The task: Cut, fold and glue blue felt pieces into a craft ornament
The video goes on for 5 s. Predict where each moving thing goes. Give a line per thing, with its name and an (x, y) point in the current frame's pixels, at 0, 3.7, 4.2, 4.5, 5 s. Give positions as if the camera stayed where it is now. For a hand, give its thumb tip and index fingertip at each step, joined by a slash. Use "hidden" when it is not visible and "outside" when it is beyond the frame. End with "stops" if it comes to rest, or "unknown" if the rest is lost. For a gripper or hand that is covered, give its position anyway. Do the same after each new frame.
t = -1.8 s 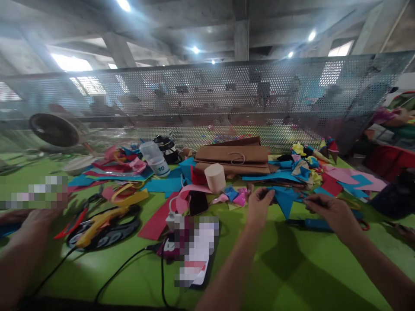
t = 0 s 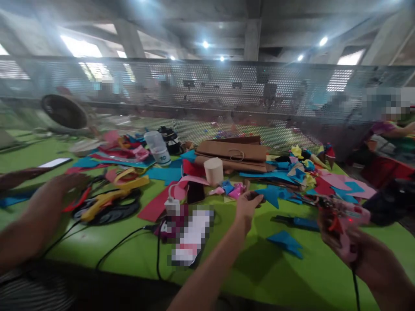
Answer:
pink hot glue gun: (344, 216) (298, 211) stops
right hand: (330, 220)/(320, 219) (296, 225)/(291, 221) unknown

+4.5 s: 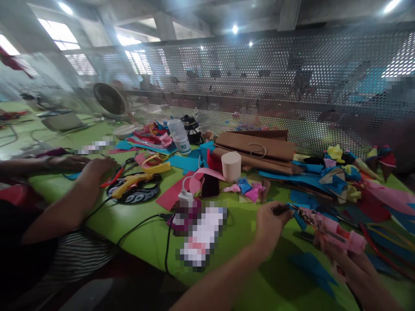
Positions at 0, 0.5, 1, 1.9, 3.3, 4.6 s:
folded blue felt piece: (298, 215) (297, 215) (297, 214) (296, 212) (295, 210) (295, 207)
pink hot glue gun: (337, 235) (338, 234) (339, 234) (340, 233) (342, 232) (351, 230)
left hand: (297, 212)/(293, 213) (295, 212)/(292, 213) (293, 212)/(292, 211) (291, 210)/(290, 208) (291, 208)/(291, 206) (289, 205)/(287, 203)
right hand: (327, 247)/(321, 243) (324, 248)/(318, 241) (329, 240)/(320, 237) (329, 236)/(322, 239) (329, 236)/(323, 238) (340, 237)/(333, 243)

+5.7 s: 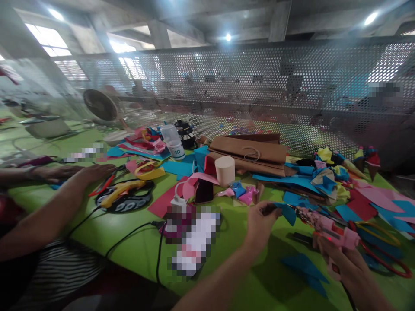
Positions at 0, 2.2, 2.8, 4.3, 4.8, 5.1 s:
folded blue felt piece: (287, 213) (284, 210) (285, 210) (290, 219) stops
folded blue felt piece: (305, 270) (305, 270) (309, 285) (304, 231) stops
pink hot glue gun: (331, 231) hidden outside stops
left hand: (282, 211)/(282, 208) (278, 206)/(271, 205) (279, 208)/(276, 205) (287, 219)/(290, 222) (286, 218)/(290, 222) (290, 215)/(290, 220)
right hand: (320, 236)/(317, 246) outside (308, 279)/(311, 274) (305, 224)/(306, 218) stops

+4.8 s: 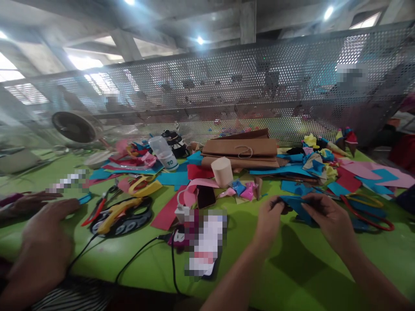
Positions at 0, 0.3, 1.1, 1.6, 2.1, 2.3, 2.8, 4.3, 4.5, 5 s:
left hand: (287, 203)/(291, 205) (290, 200)/(290, 204) (291, 199)/(290, 202) (293, 199)/(292, 202) (294, 200)/(291, 201) stops

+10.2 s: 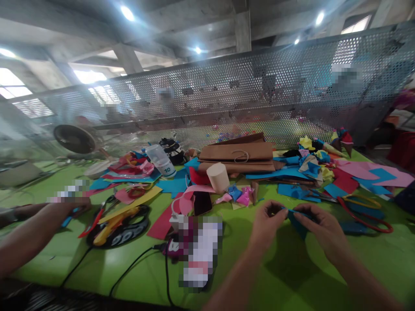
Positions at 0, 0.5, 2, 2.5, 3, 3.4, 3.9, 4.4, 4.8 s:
left hand: (290, 211)/(284, 211) (290, 212)/(285, 210) (297, 218)/(290, 215) unknown

